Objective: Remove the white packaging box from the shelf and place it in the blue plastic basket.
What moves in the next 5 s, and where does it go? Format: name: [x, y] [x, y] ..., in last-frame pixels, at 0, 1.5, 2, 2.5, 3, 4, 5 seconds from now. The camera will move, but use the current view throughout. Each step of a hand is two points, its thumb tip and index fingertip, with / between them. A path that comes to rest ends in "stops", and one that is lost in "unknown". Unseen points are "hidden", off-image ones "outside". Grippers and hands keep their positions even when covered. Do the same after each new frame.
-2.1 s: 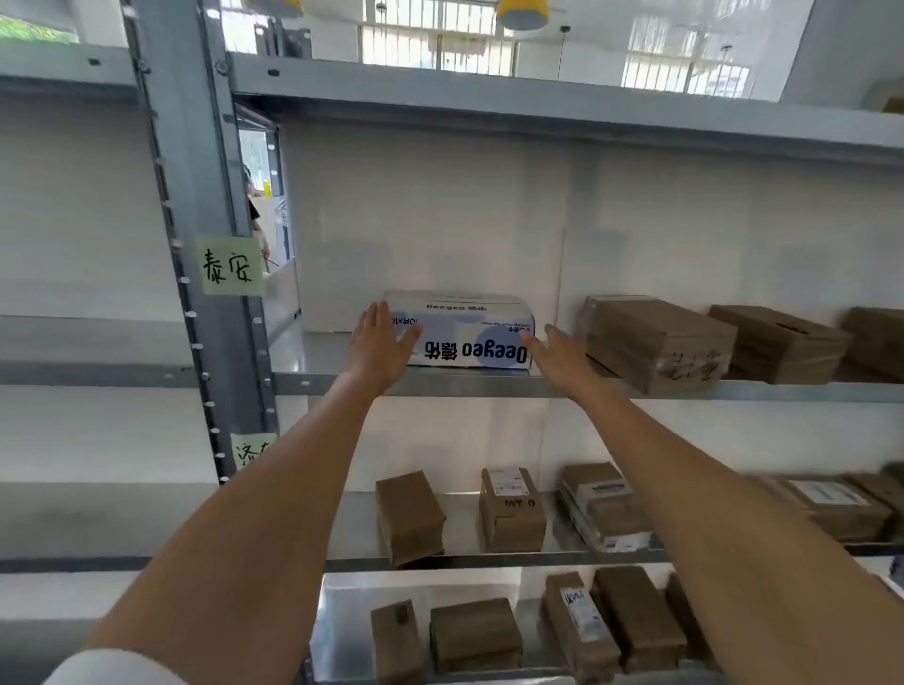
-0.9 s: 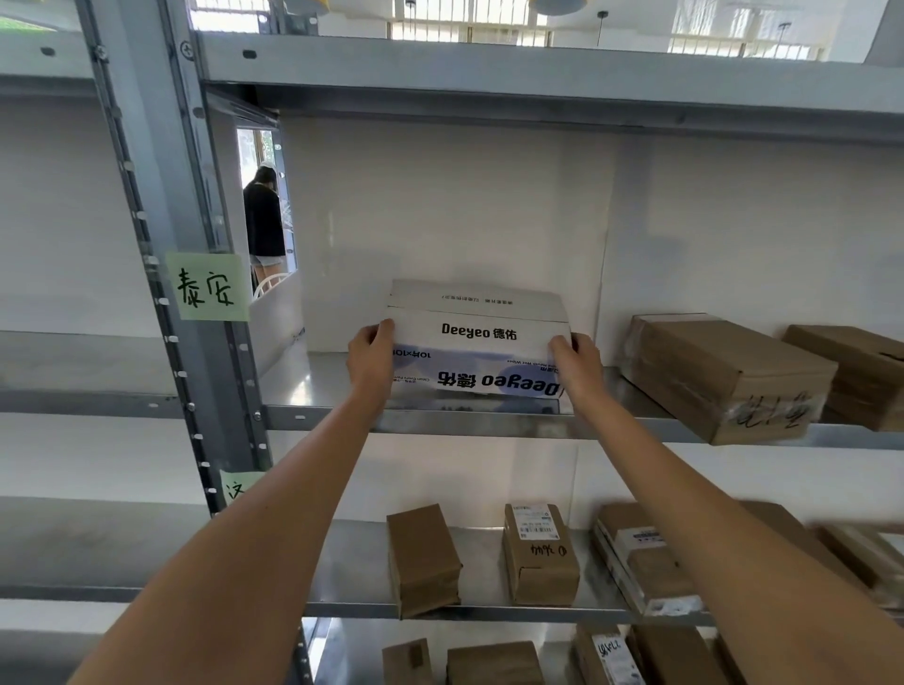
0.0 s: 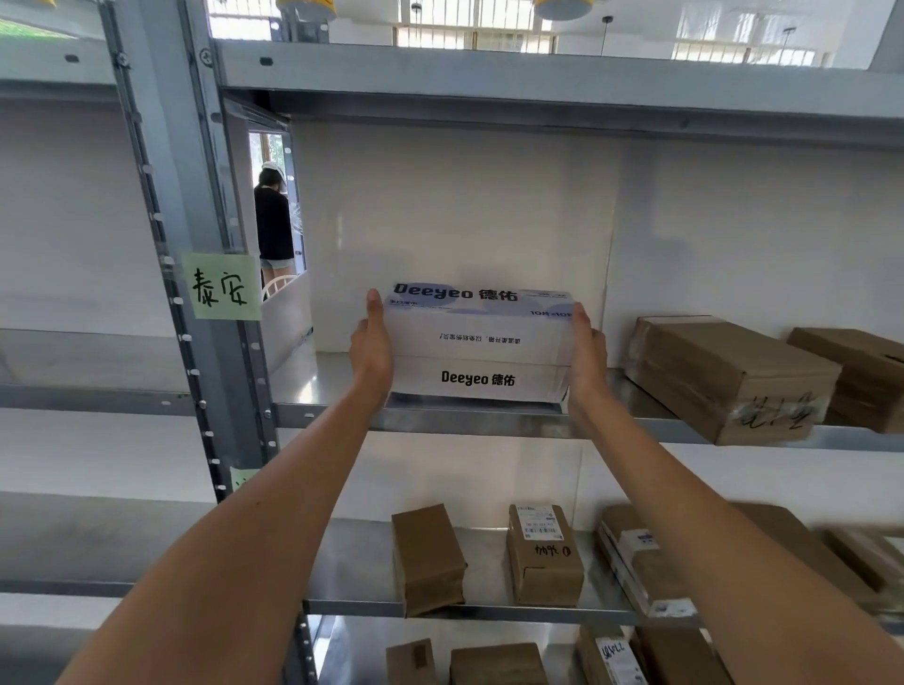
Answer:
white Deeyeo packaging box: [479, 342] [482, 322] [489, 310] [509, 321] [597, 350] outside hidden
left hand: [370, 286]/[388, 309] [392, 327]/[380, 302] [391, 333]/[391, 293] [408, 313]/[407, 292] [478, 314]/[485, 294] outside outside
right hand: [575, 306]/[563, 328] [572, 331]/[566, 323] [576, 317]/[583, 309] [605, 319]/[610, 309] [733, 363]/[718, 345] unknown

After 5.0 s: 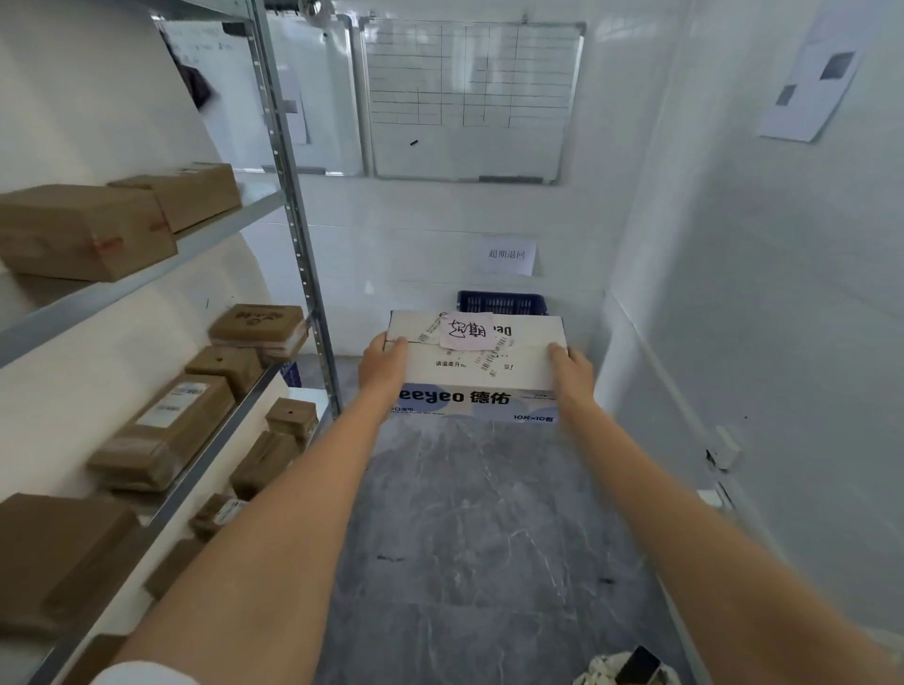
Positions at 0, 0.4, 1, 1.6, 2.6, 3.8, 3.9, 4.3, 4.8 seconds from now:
white Deeyeo packaging box: [475, 364] [471, 323] [487, 276] [498, 245] [508, 231] [494, 309] [492, 316] [485, 325] [487, 300]
left hand: [399, 340]/[400, 334] [411, 309]/[424, 313] [440, 272]/[447, 273] [462, 245]/[467, 248] [480, 232]/[484, 235] [477, 304]/[474, 308] [476, 311]/[473, 314] [472, 319]/[462, 323] [479, 293]/[471, 298]
right hand: [554, 350]/[542, 351] [543, 320]/[536, 323] [535, 277]/[531, 280] [538, 250]/[533, 249] [535, 237]/[532, 237] [514, 309]/[514, 311] [511, 316]/[512, 317] [503, 325]/[505, 327] [508, 298]/[509, 302]

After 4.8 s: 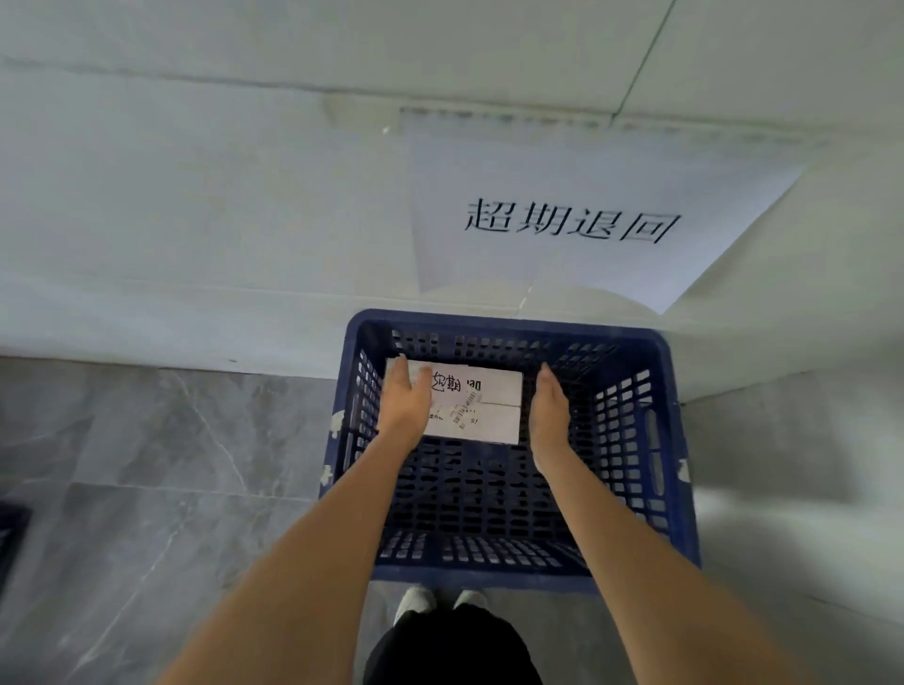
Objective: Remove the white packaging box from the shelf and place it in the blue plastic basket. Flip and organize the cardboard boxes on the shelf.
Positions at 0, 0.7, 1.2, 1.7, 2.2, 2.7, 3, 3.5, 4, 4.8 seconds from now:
white Deeyeo packaging box: [459, 401] [439, 458] [439, 458] [439, 458] [439, 458] hidden hidden hidden hidden hidden
left hand: [426, 363]/[400, 353] [538, 448]/[443, 291] unknown
right hand: [545, 374]/[545, 366] [727, 396]/[741, 320] unknown

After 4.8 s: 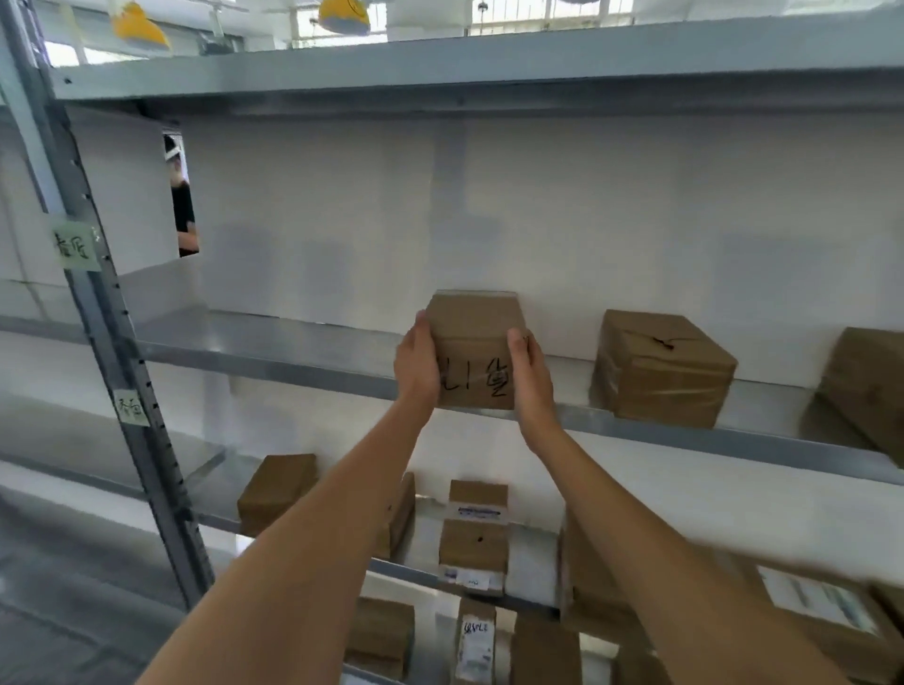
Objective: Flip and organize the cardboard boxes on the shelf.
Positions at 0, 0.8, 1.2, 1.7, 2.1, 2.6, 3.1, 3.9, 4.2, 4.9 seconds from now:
cardboard box with black handwriting: [475, 349] [464, 338] [465, 279] [470, 281] [471, 284] [471, 301] [458, 280] [481, 295] [478, 310] [451, 343]
left hand: [419, 312]/[441, 329] [391, 300]/[416, 320] [381, 260]/[413, 258] [386, 250]/[419, 246] [399, 251]/[429, 251] [416, 255]/[395, 255] [394, 275]/[363, 289] [390, 275]/[410, 278] [420, 288]/[437, 289] [394, 301]/[408, 316]
right hand: [509, 322]/[514, 325] [496, 308]/[514, 323] [539, 249]/[504, 258] [541, 253]/[512, 256] [520, 269]/[515, 284] [505, 254]/[501, 258] [501, 331]/[497, 360] [509, 273]/[527, 303] [520, 272]/[501, 297] [481, 303]/[468, 321]

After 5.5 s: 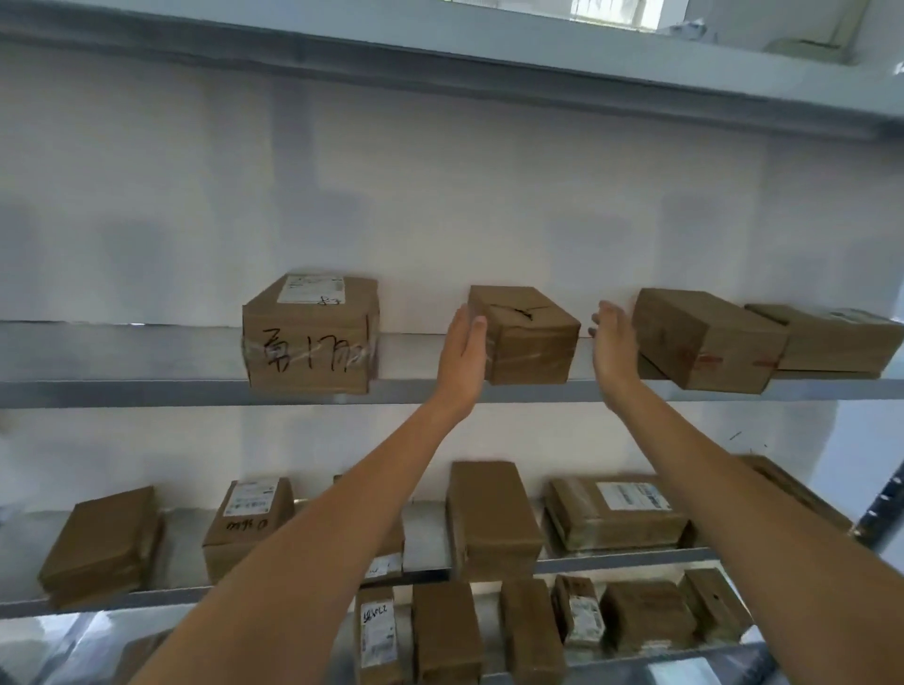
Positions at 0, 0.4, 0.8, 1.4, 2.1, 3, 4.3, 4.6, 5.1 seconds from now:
small cardboard box labeled 7786: [524, 333] [522, 330] [542, 283] [524, 276] [505, 301] [461, 326] stops
cardboard box with red tape: [708, 339] [708, 339] [708, 339] [708, 339] [708, 339] [708, 339] [741, 295] [739, 282] [699, 278]
left hand: [480, 316]/[467, 303] [480, 315]/[486, 315] [486, 275]/[501, 266] [484, 252]/[491, 243] [464, 271]/[495, 280] [586, 231]/[559, 203] [689, 283]/[694, 282] [685, 265]/[682, 261] [651, 258]/[663, 268]
right hand: [603, 305]/[587, 308] [578, 305]/[543, 321] [601, 262]/[563, 276] [587, 253]/[556, 262] [564, 270]/[525, 287] [669, 269]/[660, 266] [823, 277]/[760, 282] [817, 258]/[765, 259] [752, 264]/[714, 273]

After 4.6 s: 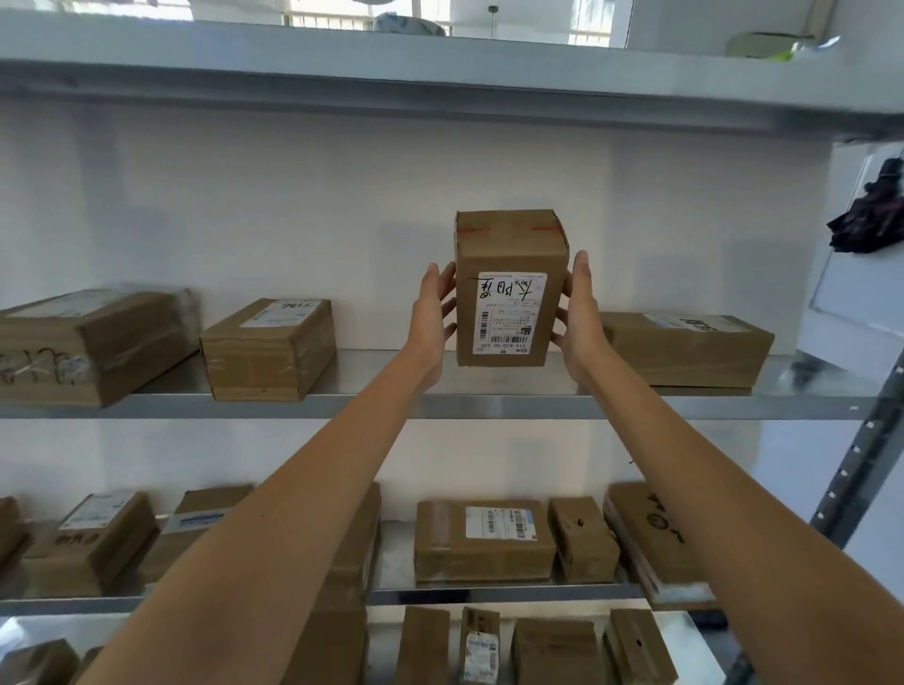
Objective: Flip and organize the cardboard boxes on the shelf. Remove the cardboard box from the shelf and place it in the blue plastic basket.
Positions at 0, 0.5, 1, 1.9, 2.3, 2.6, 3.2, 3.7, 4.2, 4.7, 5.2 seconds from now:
cardboard box with red tape: [510, 287] [461, 284] [392, 348] [407, 349] [407, 349] [407, 349] [407, 349] [407, 349] [407, 349] hidden hidden
long cardboard box with overdue note: [685, 349] [685, 349] [685, 349] [685, 349] [667, 351] [657, 337] [599, 344] [648, 416] outside outside outside
left hand: [433, 270]/[457, 267] [395, 264]/[429, 274] [333, 290]/[363, 322] [588, 302]/[566, 295] [611, 309]/[601, 322] [601, 318]/[612, 314] [533, 313]/[537, 324] [579, 365]/[550, 356] [846, 461]/[818, 460] outside outside
right hand: [580, 259]/[544, 262] [519, 267]/[493, 278] [442, 310]/[418, 336] [705, 318]/[696, 319] [766, 311]/[744, 322] [751, 326]/[725, 324] [701, 330]/[676, 324] [769, 413]/[738, 426] outside unknown

